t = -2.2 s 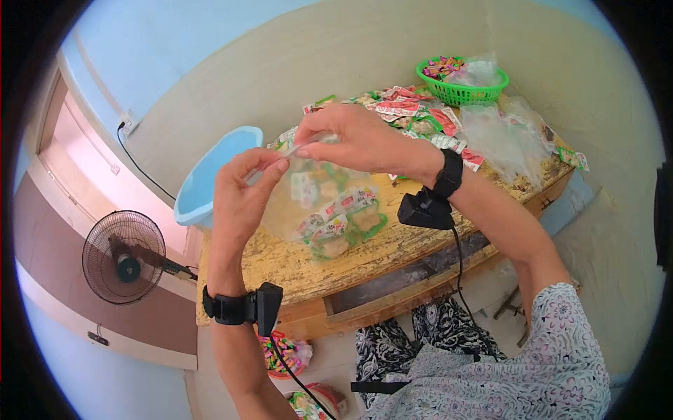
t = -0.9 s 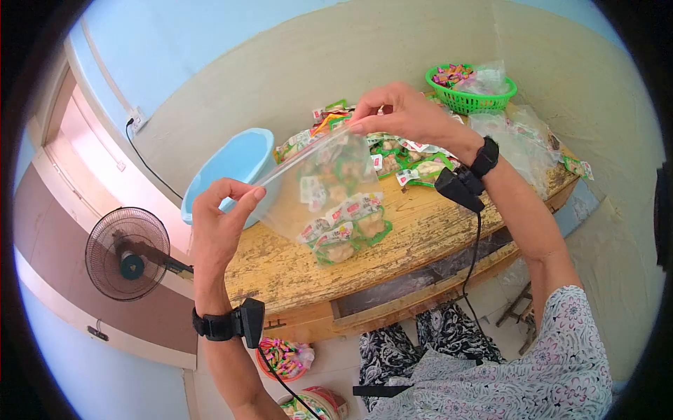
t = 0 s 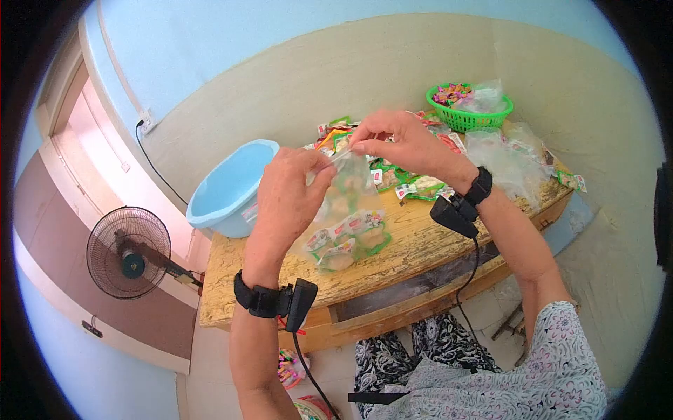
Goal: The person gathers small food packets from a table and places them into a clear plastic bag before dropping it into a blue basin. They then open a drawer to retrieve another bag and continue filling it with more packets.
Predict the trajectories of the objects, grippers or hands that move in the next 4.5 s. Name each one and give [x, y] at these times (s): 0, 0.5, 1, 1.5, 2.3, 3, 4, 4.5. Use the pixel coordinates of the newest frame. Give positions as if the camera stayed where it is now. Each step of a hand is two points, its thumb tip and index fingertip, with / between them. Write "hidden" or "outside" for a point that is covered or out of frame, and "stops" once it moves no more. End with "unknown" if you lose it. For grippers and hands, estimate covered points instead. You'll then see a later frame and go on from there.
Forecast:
clear zip bag filled with green snack packets: [339, 218] [354, 220] [340, 233] [330, 218] [323, 222] [326, 230] [334, 222] [343, 220]
left hand: [331, 174]/[322, 164] [272, 192]/[274, 193] [275, 190]/[276, 193] [261, 197]/[263, 196] [256, 205]/[259, 203] [262, 203]/[266, 199] [317, 244]/[319, 237] [314, 238]/[311, 220]
right hand: [357, 149]/[356, 150] [345, 149]/[345, 138] [307, 184]/[316, 176] [371, 130]/[371, 130] [344, 185]/[340, 190] [353, 212]/[341, 206] [365, 196]/[355, 202] [362, 188]/[364, 205]

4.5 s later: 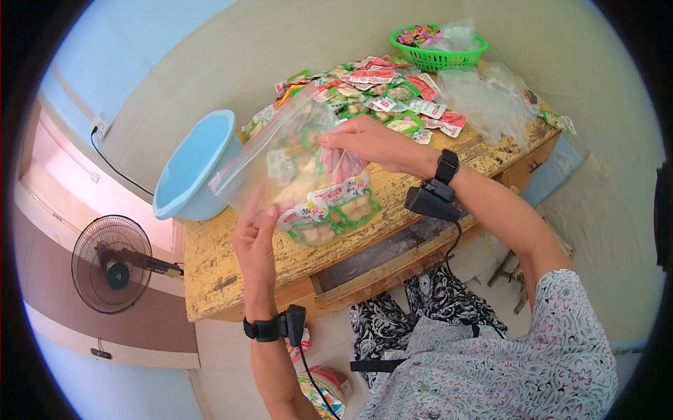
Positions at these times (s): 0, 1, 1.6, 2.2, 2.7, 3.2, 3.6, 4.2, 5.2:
clear zip bag filled with green snack packets: [305, 181] [331, 212] [333, 213] [364, 207] [467, 204] [493, 112] [504, 169] [557, 282] [557, 282]
light blue plastic basin: [198, 166] [198, 166] [198, 166] [198, 166] [198, 155] [348, 119] [509, 196] [522, 215] [557, 251]
left hand: [275, 208]/[269, 187] [293, 205]/[258, 163] [313, 236]/[300, 199] [199, 197]/[168, 180] [202, 194]/[188, 194] [297, 241]/[297, 208] [453, 290]/[476, 271] [475, 290]/[496, 278] [471, 264]/[475, 241]
right hand: [321, 140]/[327, 160] [345, 186]/[360, 190] [324, 175]/[338, 165] [368, 188]/[377, 186] [489, 178]/[488, 183] [605, 112]/[578, 86] [555, 165]/[553, 176] [585, 203]/[594, 185] [579, 285]/[577, 288]

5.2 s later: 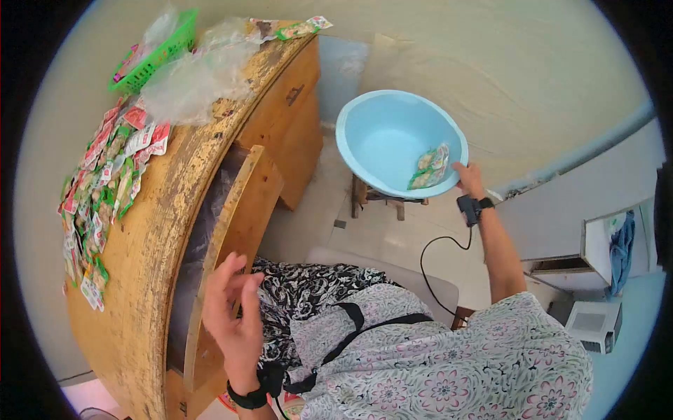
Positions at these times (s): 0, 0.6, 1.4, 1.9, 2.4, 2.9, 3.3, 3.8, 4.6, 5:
clear plastic zip bag: hidden hidden hidden hidden hidden [178, 340] [160, 360] [148, 367] [125, 403] hidden
left hand: [250, 282]/[232, 255] [179, 313]/[168, 300] [148, 399]/[142, 392] [176, 389]/[165, 388] [186, 367]/[175, 364] [184, 369]/[175, 366] [181, 373]/[161, 370] [160, 369]/[140, 362] outside unknown
right hand: [453, 162]/[451, 165] [433, 177]/[433, 182] [205, 227]/[204, 228] [196, 325]/[182, 302] [181, 346]/[193, 319] [180, 340]/[202, 316] [170, 349]/[166, 347] [163, 359]/[151, 361] [126, 396]/[112, 400] [163, 409]/[156, 414]

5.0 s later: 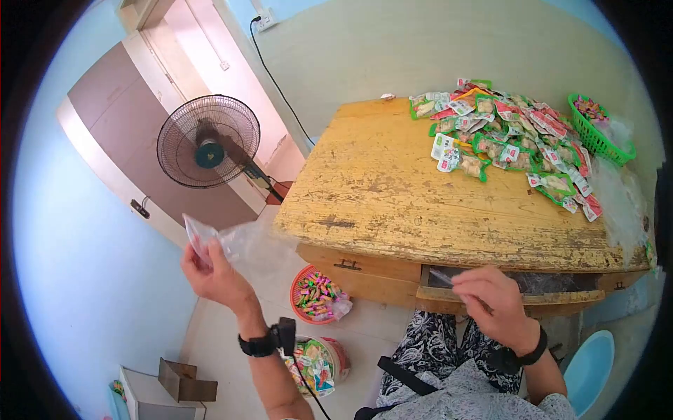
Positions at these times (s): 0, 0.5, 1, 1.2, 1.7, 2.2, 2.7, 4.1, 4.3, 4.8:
clear plastic zip bag: [244, 244] [451, 235] [472, 248] [468, 244] [464, 233] [452, 232] [444, 219] [437, 222] [441, 221] [444, 222]
green-edged snack packet with white label: [496, 151] [496, 151] [496, 151] [496, 151] [496, 151] [496, 151] [496, 151] [501, 166] [522, 194] [527, 238]
left hand: [206, 240]/[193, 238] [475, 224]/[481, 201] [493, 257]/[496, 215] [479, 256]/[486, 222] [409, 235]/[421, 219] [433, 223]/[439, 212] [474, 241]/[466, 238] [462, 233]/[464, 230] [463, 231]/[465, 226] [469, 232]/[469, 231]
right hand: [465, 296]/[461, 289] [510, 265]/[509, 250] [497, 239]/[505, 204] [498, 233]/[493, 208] [505, 222]/[499, 199] [485, 224]/[483, 195] [481, 216]/[477, 188] [510, 166]/[515, 158] [536, 201]/[538, 197] [543, 243]/[556, 227]

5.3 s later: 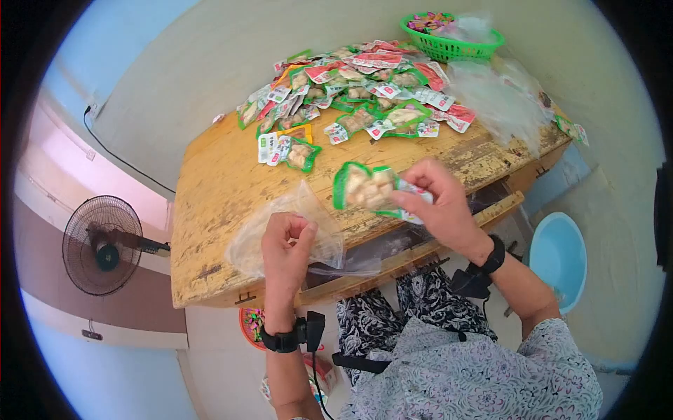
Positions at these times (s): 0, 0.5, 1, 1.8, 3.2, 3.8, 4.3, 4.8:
clear plastic zip bag: [284, 233] [301, 221] [299, 226] [288, 234] [284, 203] [264, 226] [252, 232] [258, 224]
green-edged snack packet with white label: [373, 191] [357, 224] [331, 212] [304, 234] [279, 215] [244, 244] stops
left hand: [310, 225]/[306, 228] [325, 221]/[324, 223] [330, 230]/[328, 232] [281, 213]/[276, 208] [334, 232]/[304, 206] [306, 237]/[303, 231] [294, 246]/[288, 240] [296, 230]/[295, 230]
right hand: [393, 198]/[405, 191] [371, 218]/[371, 206] [353, 216]/[346, 200] [330, 217]/[307, 187] [332, 218]/[306, 202] [320, 234]/[308, 230] [303, 236]/[289, 234] [410, 128]/[400, 125]

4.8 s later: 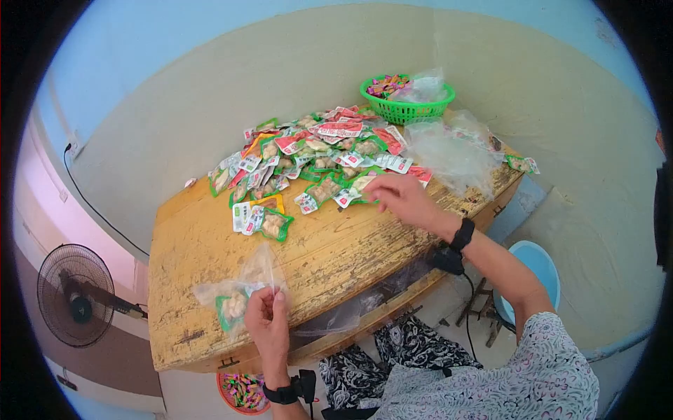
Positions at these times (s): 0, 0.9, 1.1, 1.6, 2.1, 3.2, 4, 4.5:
clear plastic zip bag: [242, 291] [240, 296] [241, 294] [241, 292] [266, 294] [284, 283] [289, 281] [299, 274]
green-edged snack packet with white label: [323, 191] [309, 183] [325, 218] [340, 254] [331, 258] [268, 273] [273, 269] [273, 269]
left hand: [279, 295]/[277, 295] [278, 293]/[276, 290] [279, 293]/[276, 290] [281, 290]/[280, 288] [320, 275]/[314, 271] [275, 310]/[249, 288] [278, 306]/[261, 281] [315, 309]/[283, 279]
right hand: [376, 195]/[366, 193] [321, 200]/[318, 195] [322, 209]/[329, 202] [357, 233]/[352, 229] [351, 249]/[345, 244] [295, 271]/[318, 264] [299, 266]/[311, 263] [331, 249]/[325, 243]

